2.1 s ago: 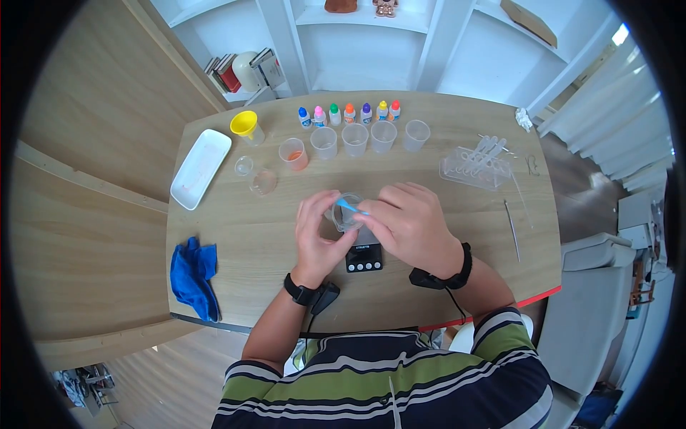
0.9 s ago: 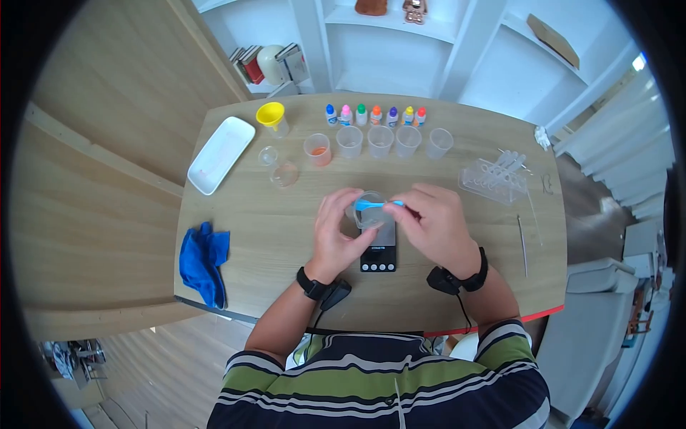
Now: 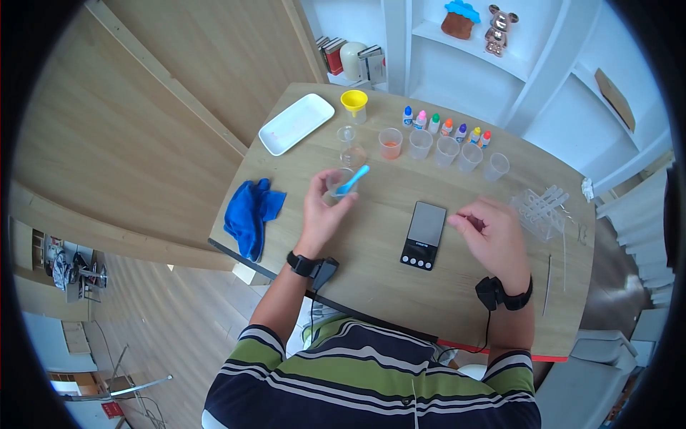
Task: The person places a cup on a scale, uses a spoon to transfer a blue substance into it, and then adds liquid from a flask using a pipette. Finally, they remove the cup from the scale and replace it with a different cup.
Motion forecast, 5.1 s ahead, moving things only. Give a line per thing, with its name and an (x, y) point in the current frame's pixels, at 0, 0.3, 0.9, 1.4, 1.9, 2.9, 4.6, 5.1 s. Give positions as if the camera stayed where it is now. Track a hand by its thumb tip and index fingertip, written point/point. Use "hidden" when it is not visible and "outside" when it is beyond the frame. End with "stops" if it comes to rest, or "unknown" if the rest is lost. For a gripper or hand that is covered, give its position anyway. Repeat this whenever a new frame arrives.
small clear beaker: (341, 184) (314, 170) (309, 158) stops
blue plastic spoon: (353, 180) (323, 162) (319, 149) stops
clear conical flask: (350, 149) (350, 149) (350, 149) (350, 149) (350, 149) (344, 143) (428, 214) (425, 216)
left hand: (356, 197)/(338, 171) (327, 176)/(307, 162) (322, 163)/(302, 151) (322, 164)/(297, 148) (315, 164)/(289, 149) (359, 141)/(347, 129) (437, 216)/(433, 197) (421, 233)/(429, 191)
right hand: (453, 218)/(463, 218) (446, 228)/(454, 224) (446, 230)/(453, 225) (445, 231)/(452, 226) (452, 232)/(456, 226) (484, 215)/(477, 224) unknown

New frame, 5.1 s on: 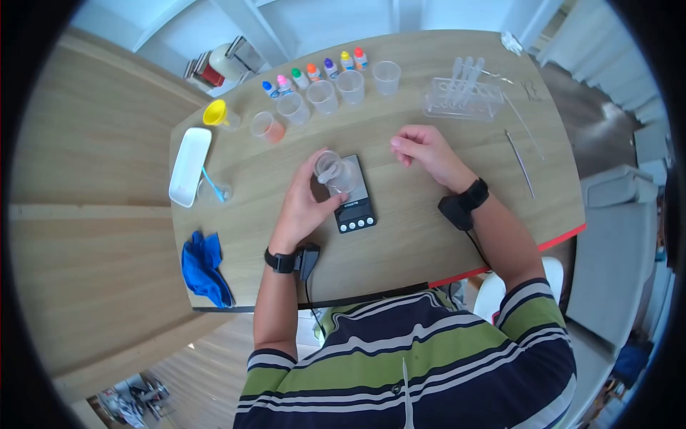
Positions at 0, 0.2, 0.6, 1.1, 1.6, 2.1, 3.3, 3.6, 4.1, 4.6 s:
left hand: (342, 195)/(324, 150) (343, 196)/(328, 152) (346, 197)/(328, 153) (345, 197)/(329, 156) (346, 197)/(329, 160) (320, 191)/(314, 159) (323, 191)/(322, 165) stops
right hand: (390, 142)/(392, 152) (393, 140)/(393, 151) (395, 138)/(395, 150) (388, 147)/(391, 155) (386, 150)/(389, 156) (376, 216)/(385, 209) (371, 219)/(383, 211) (370, 220)/(382, 213) (366, 221)/(378, 215) (363, 221)/(374, 218)

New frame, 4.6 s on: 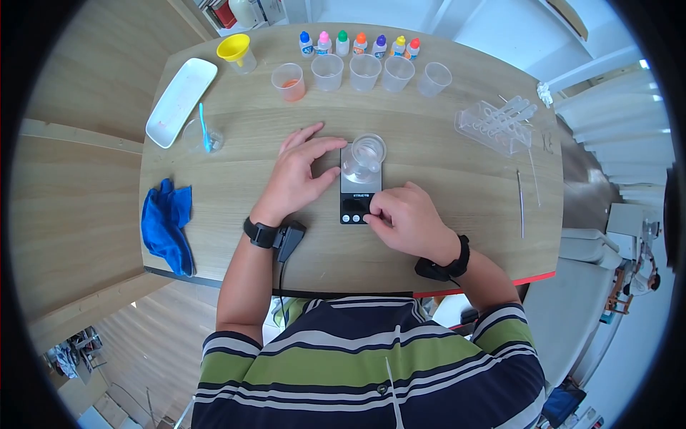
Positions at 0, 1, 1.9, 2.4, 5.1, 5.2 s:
right hand: (370, 217)/(384, 218) (365, 226)/(364, 225) (370, 217)/(383, 210) stops

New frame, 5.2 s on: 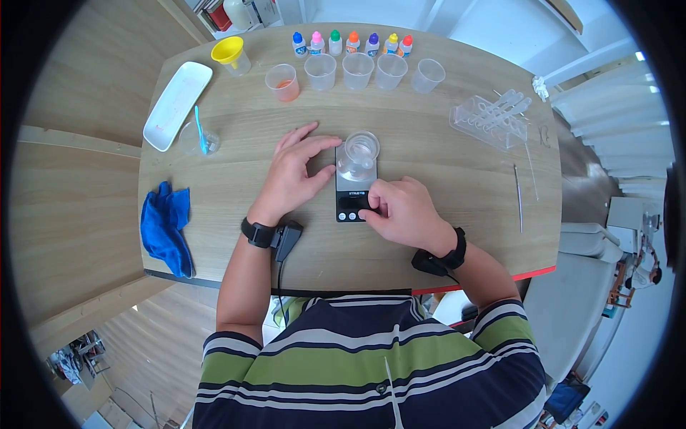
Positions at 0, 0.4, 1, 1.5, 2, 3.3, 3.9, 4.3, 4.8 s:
right hand: (364, 215)/(379, 207) (363, 215)/(380, 209) (356, 216)/(376, 211) (353, 239)/(377, 238) (334, 261)/(355, 245) (327, 262)/(349, 242) (325, 261)/(347, 240) stops

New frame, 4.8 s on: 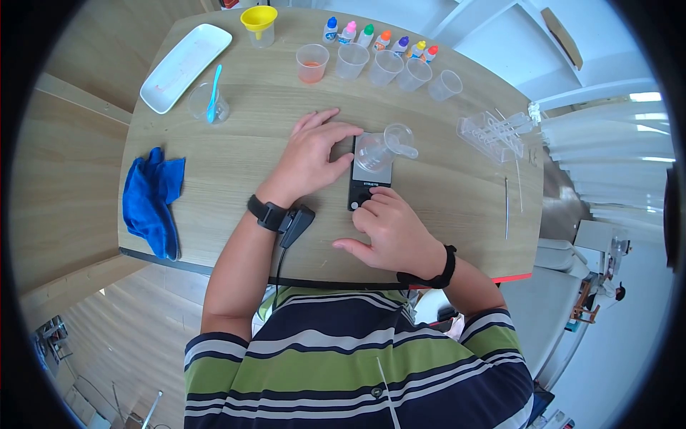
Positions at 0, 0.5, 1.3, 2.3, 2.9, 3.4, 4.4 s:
clear conical flask: (382, 148) (382, 148) (382, 148) (382, 148) (382, 149) (370, 137) (257, 72)
left hand: (345, 158)/(359, 131) (345, 159)/(359, 132) (345, 159)/(359, 132) (345, 158)/(360, 130) (387, 165)/(386, 118) (379, 145)/(371, 116) (270, 70)/(252, 57)
right hand: (336, 244)/(365, 230) (326, 246)/(353, 230) (330, 252)/(354, 235) (413, 147)/(421, 155) (411, 153)/(422, 157) (417, 145)/(420, 155) (415, 148)/(419, 155)

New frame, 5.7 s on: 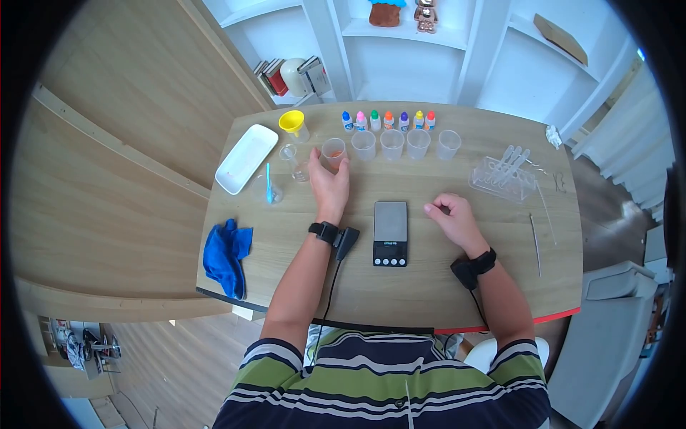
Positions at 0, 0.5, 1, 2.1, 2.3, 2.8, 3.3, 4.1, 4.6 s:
plastic cup with orange liquid: (334, 152) (333, 153) (347, 173) (390, 207) stops
left hand: (345, 160)/(313, 148) (345, 156)/(321, 146) (358, 179)/(338, 165) (383, 227)/(358, 178) (334, 192)/(317, 170) (350, 179)/(353, 180) (356, 188)/(357, 189) stops
right hand: (425, 207)/(433, 213) (424, 208)/(432, 212) (424, 207)/(431, 211) (424, 208)/(431, 212) (424, 208)/(432, 212) (424, 208)/(432, 213) (441, 194)/(447, 207) (428, 205)/(436, 209) (427, 204)/(435, 210)

